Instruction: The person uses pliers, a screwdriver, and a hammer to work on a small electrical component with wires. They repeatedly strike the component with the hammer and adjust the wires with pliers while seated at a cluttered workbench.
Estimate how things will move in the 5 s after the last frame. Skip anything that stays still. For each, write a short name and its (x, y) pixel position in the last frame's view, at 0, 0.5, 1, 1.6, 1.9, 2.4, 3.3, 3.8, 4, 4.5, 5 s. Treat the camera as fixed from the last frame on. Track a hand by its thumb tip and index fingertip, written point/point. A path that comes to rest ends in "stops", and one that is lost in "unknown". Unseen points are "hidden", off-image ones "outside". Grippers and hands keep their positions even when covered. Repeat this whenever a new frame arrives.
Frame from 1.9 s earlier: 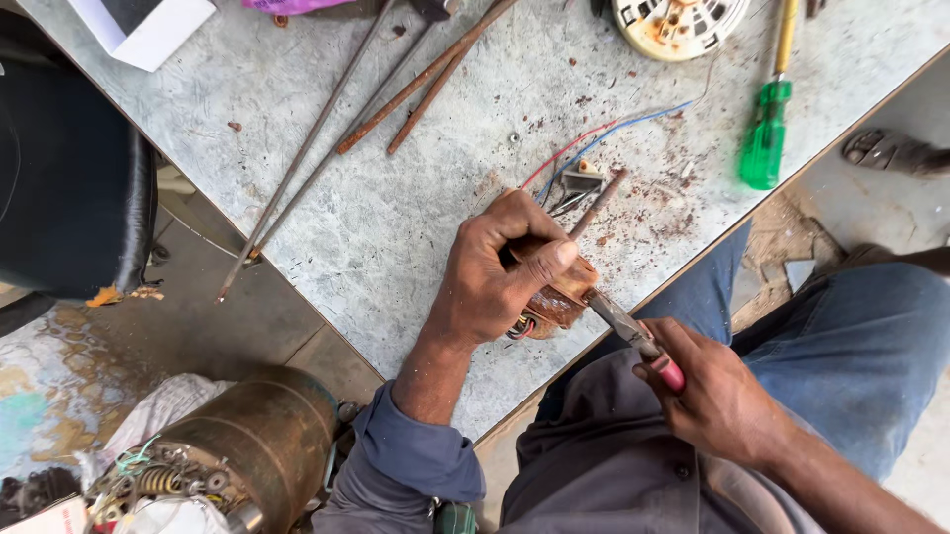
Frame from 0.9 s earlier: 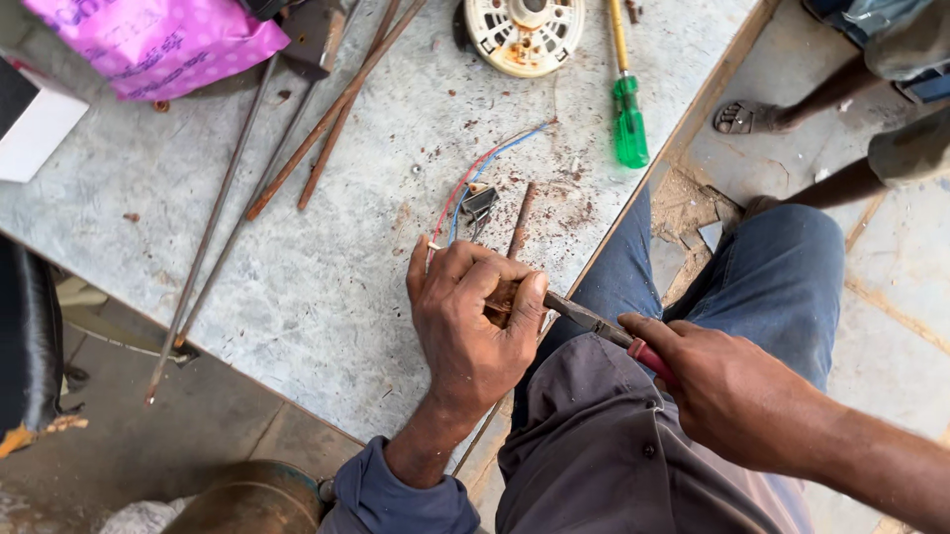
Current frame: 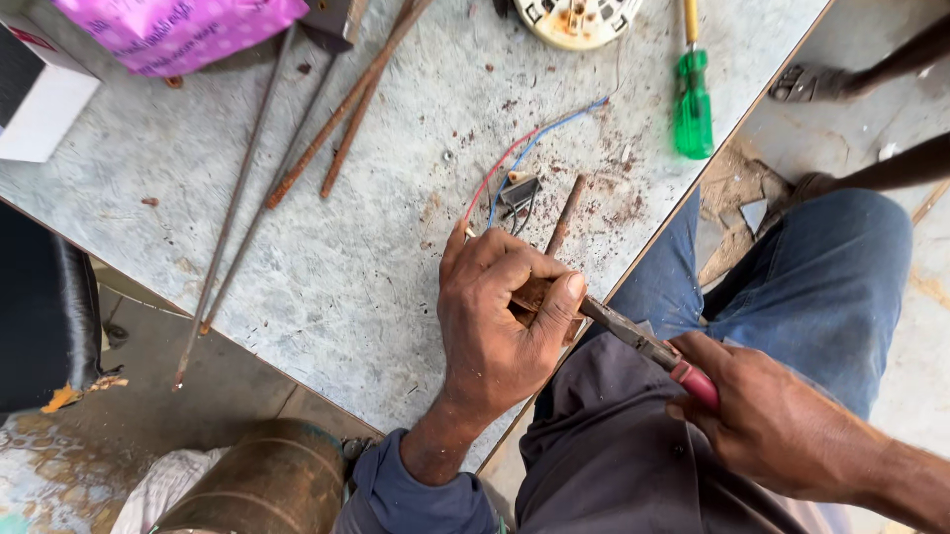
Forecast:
rusty electric motor with wires: (537, 301) (539, 306) (511, 299) (508, 297) (498, 295) (503, 301) (502, 289) (507, 270) (509, 267) (503, 262) (503, 261)
red-handled pliers: (656, 350) (654, 353) (621, 328) (639, 333) (664, 249) (568, 102) (580, 99) stops
green-handled screwdriver with yellow shaft: (690, 52) (690, 52) (690, 52) (690, 52) (690, 52) (690, 52) (807, 96) (702, 339) (690, 346) (672, 345) (658, 347)
left hand: (582, 281)/(565, 285) (553, 267)/(543, 281) (506, 247)/(501, 260) (487, 240)/(496, 256) (452, 272)/(458, 266) (496, 281)/(506, 247) (553, 294)/(500, 240) (565, 257)/(502, 226) (570, 250)/(502, 228) stops
right hand: (672, 411)/(699, 392) (679, 395)/(677, 364) (625, 367)/(626, 331) (632, 376)/(622, 366) (656, 302)/(665, 238) (556, 155)/(586, 75) (774, 155)/(767, 137) (746, 401)/(724, 350) (737, 407)/(709, 356) (734, 403)/(700, 351) (724, 410)/(696, 362)

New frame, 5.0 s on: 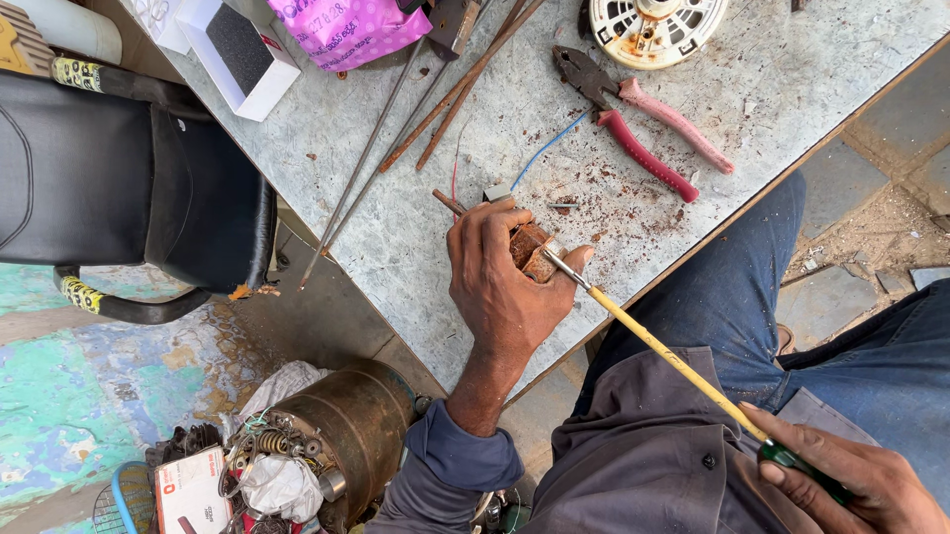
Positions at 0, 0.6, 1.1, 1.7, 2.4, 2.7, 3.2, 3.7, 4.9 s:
green-handled screwdriver with yellow shaft: (693, 377) (700, 373) (702, 383) (696, 376) (700, 364) (754, 344) (702, 374) (658, 374) (651, 389)
left hand: (591, 249)/(524, 217) (583, 257)/(523, 211) (572, 254)/(547, 229) (567, 248)/(546, 224) (552, 260)/(520, 189) (549, 300)/(478, 206) (546, 302)/(494, 218) (567, 282)/(486, 191) (574, 260)/(499, 189)
right hand: (769, 472)/(754, 413) (798, 465)/(779, 425) (816, 464)/(766, 424) (788, 469)/(771, 421) (789, 456)/(778, 404) (824, 432)/(819, 386) (774, 435)/(760, 383) (734, 438)/(720, 384) (734, 460)/(706, 416)

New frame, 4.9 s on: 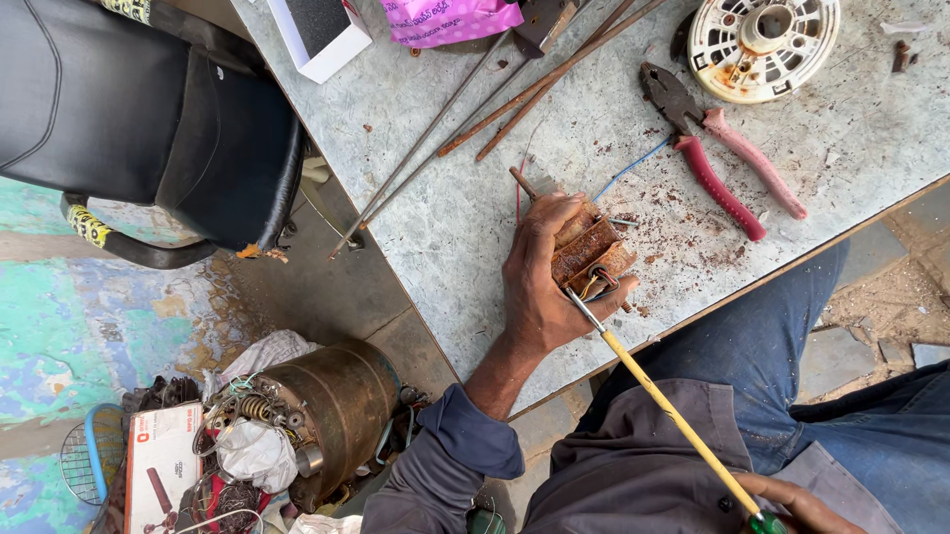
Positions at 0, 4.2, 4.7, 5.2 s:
left hand: (634, 282)/(576, 199) (575, 196)/(536, 181) stops

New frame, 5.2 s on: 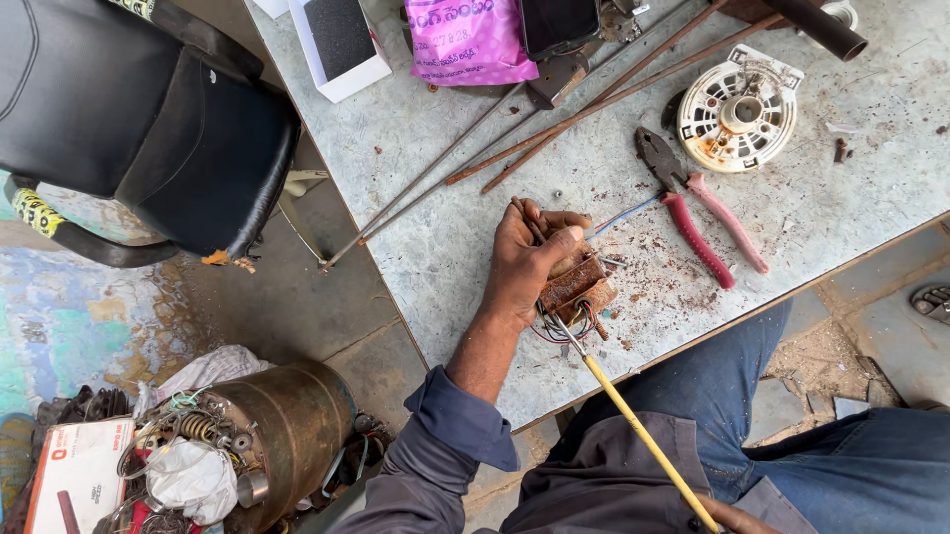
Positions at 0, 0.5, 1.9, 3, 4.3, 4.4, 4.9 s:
rusty electric motor with wires: (573, 282) (572, 280) (571, 278) (593, 289) (573, 295) stops
red-handled pliers: (692, 199) (692, 199) (692, 199) (735, 303) (906, 452) (649, 346) (644, 351)
green-handled screwdriver with yellow shaft: hidden hidden (858, 205) (748, 194) stops
left hand: (573, 232)/(537, 217) (569, 230)/(535, 216) (557, 235)/(525, 201) (616, 325)/(587, 231) (545, 264)/(565, 245) (543, 264)/(563, 244) (541, 263)/(558, 241)

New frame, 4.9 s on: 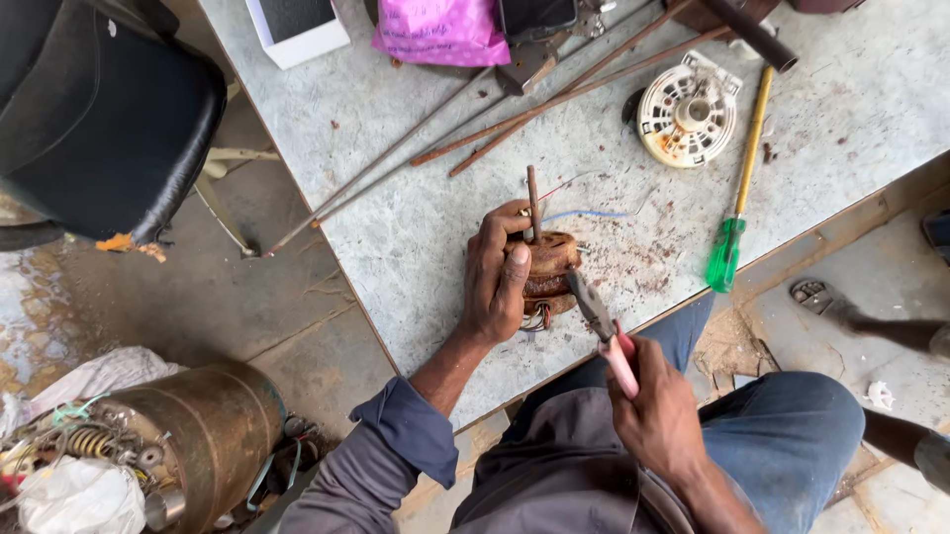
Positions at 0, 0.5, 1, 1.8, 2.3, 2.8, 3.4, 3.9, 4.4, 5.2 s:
rusty electric motor with wires: (546, 273) (553, 268) (556, 259) (537, 248) (544, 261) (549, 272) (549, 267) (550, 263) stops
red-handled pliers: (604, 332) (675, 307) (664, 190) (618, 159) stops
claw hammer: (745, 27) (745, 27) (745, 27) outside (814, 38) (649, 328) (728, 368) (810, 442) (654, 357) (616, 339)
left hand: (521, 246)/(532, 226) (538, 225)/(547, 218) (550, 237)/(540, 207) (561, 280)/(520, 217) (568, 298)/(544, 233) (581, 312)/(549, 235) (579, 309)/(539, 220) stops
right hand: (617, 371)/(629, 342) (684, 352)/(679, 307) (673, 243)/(708, 188) (753, 33)/(760, 6) (782, 155)/(751, 176) (681, 376)/(676, 350) (729, 416)/(722, 392) (742, 426)/(735, 398) (673, 392)/(671, 367) (674, 386)/(662, 372)

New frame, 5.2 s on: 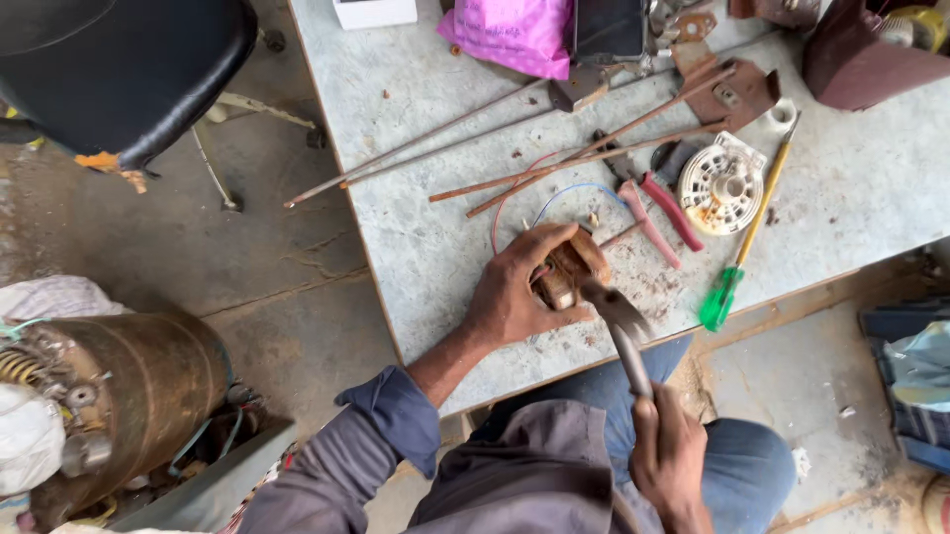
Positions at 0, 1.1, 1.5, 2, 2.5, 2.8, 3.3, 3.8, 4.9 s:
rusty electric motor with wires: (570, 270) (569, 273) (570, 281) (573, 270) (632, 259) (659, 253) (651, 254) (629, 250) (637, 247)
claw hammer: (628, 353) (661, 366) (671, 367) (639, 373) (548, 386) (707, 460) (863, 482) (673, 380) (660, 361)
left hand: (589, 319)/(574, 226) (586, 317)/(575, 227) (577, 323)/(561, 240) (566, 302)/(583, 227) (624, 317)/(657, 212) (656, 303)/(687, 212) (664, 299)/(683, 210) (638, 297)/(643, 198) (639, 289)/(647, 198)
right hand: (657, 411)/(646, 398) (672, 418)/(659, 400) (671, 418)/(644, 423) (639, 413)/(643, 397) (560, 381)/(558, 373) (672, 431)/(660, 416) (792, 473)/(768, 457) (670, 409)/(651, 402) (658, 405)/(679, 369)

